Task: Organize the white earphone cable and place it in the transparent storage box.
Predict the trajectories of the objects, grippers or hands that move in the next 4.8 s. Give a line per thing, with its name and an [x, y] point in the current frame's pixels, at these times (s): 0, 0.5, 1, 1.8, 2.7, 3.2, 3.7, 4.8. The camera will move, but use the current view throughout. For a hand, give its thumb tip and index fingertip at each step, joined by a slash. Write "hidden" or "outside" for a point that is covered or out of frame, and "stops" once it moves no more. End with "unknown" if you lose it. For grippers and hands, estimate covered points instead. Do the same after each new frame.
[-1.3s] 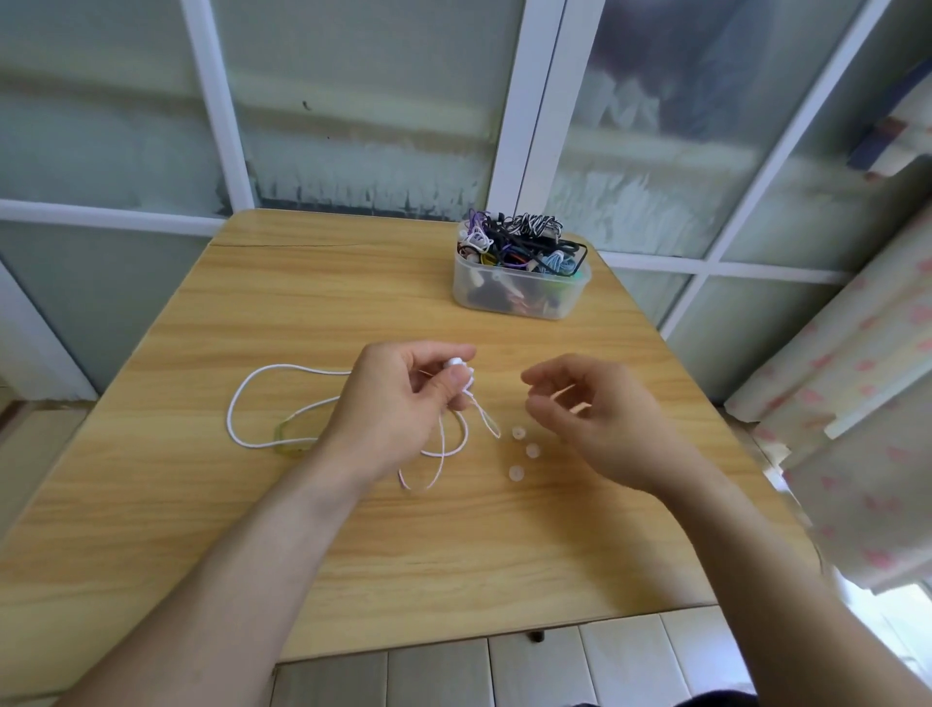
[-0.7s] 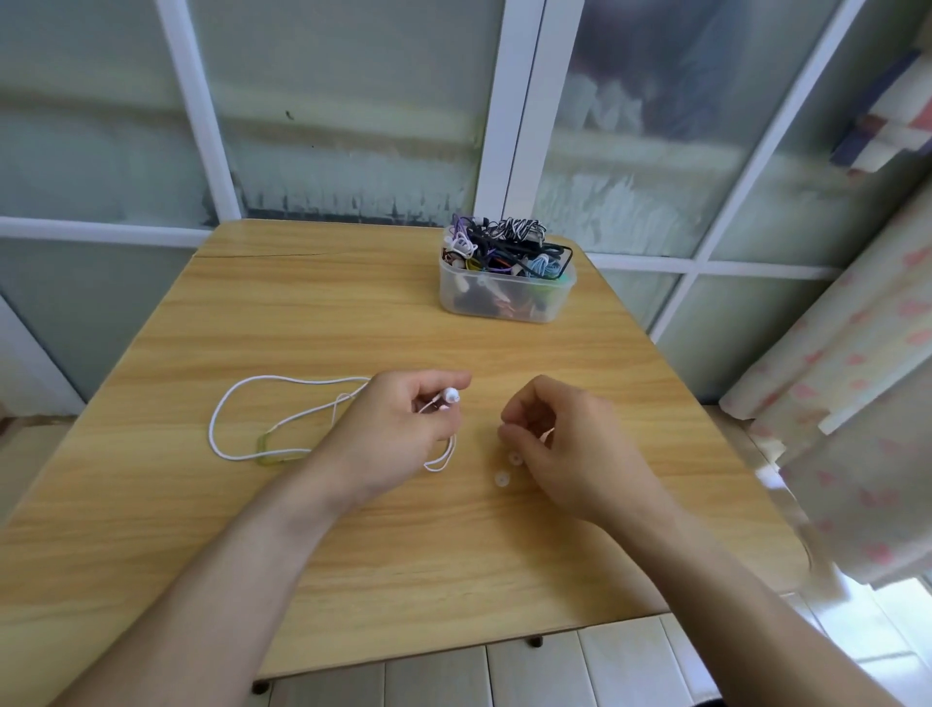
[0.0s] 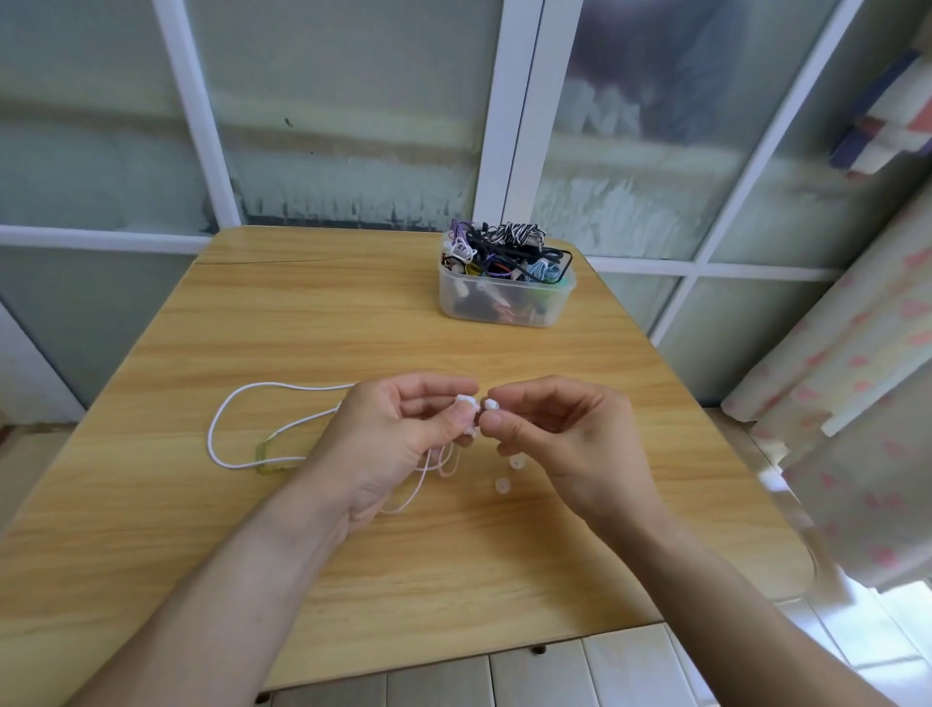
white earphones with cable: [349, 415] [343, 417] [344, 411] [323, 416] [332, 414] [348, 406] [338, 410] [338, 410]
translucent silicone ear tip: [491, 405] [484, 415] [483, 437] [485, 411] [489, 419] [492, 423] hidden hidden
translucent silicone ear tip: [517, 462] [517, 462] [517, 462] [517, 462] [517, 462] [517, 462] hidden [482, 402]
left hand: [477, 416]/[480, 388] [480, 426]/[480, 403] [478, 448]/[482, 433] [474, 423]/[478, 407] [501, 447]/[500, 434] [485, 424]/[492, 409] [450, 412]/[461, 406] [466, 397]/[470, 382]
right hand: [483, 424]/[491, 403] [494, 421]/[483, 406] [489, 440]/[486, 426] [492, 430]/[483, 406] [509, 463]/[528, 425] [512, 433]/[525, 402] [504, 455]/[500, 448] [490, 417]/[490, 394]

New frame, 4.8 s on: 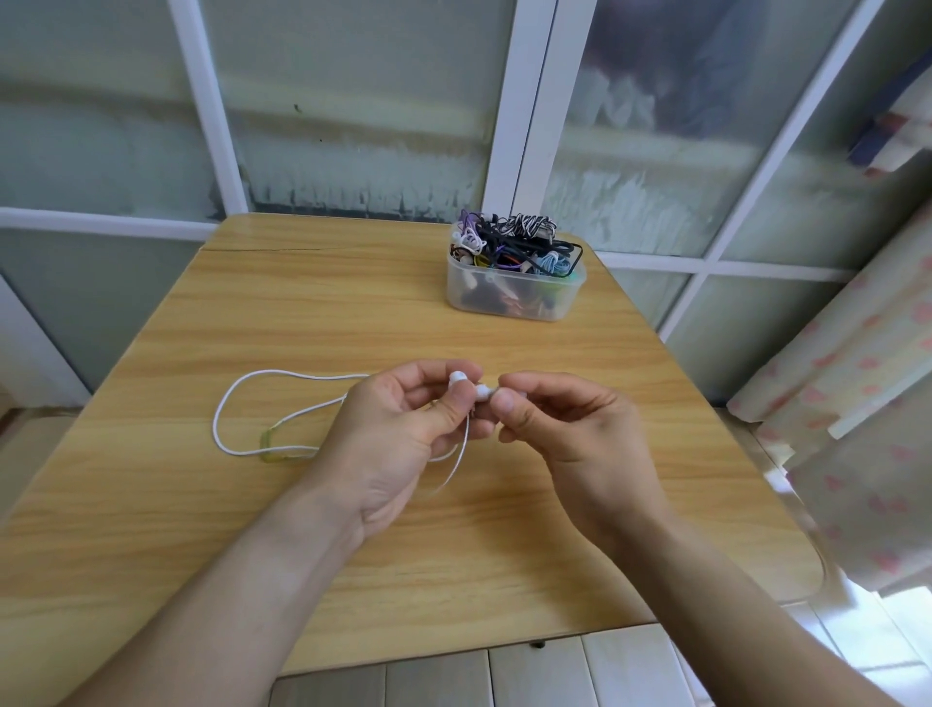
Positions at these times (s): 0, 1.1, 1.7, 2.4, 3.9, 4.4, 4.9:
white earphones with cable: [344, 399] [337, 403] [339, 404] [389, 408] [547, 179] [526, 236] [536, 253]
translucent silicone ear tip: [491, 395] [493, 427] [493, 408] hidden hidden hidden hidden
left hand: [475, 389]/[478, 375] [482, 407]/[490, 399] [484, 390]/[497, 393] [370, 324]/[407, 318] [556, 119]/[561, 126] [510, 201]/[496, 184] [525, 205]/[522, 223]
right hand: [498, 410]/[499, 387] [500, 437]/[487, 421] [496, 427]/[500, 415] [512, 400]/[484, 385] [567, 132]/[566, 145] [546, 222]/[538, 233] [580, 223]/[567, 218]

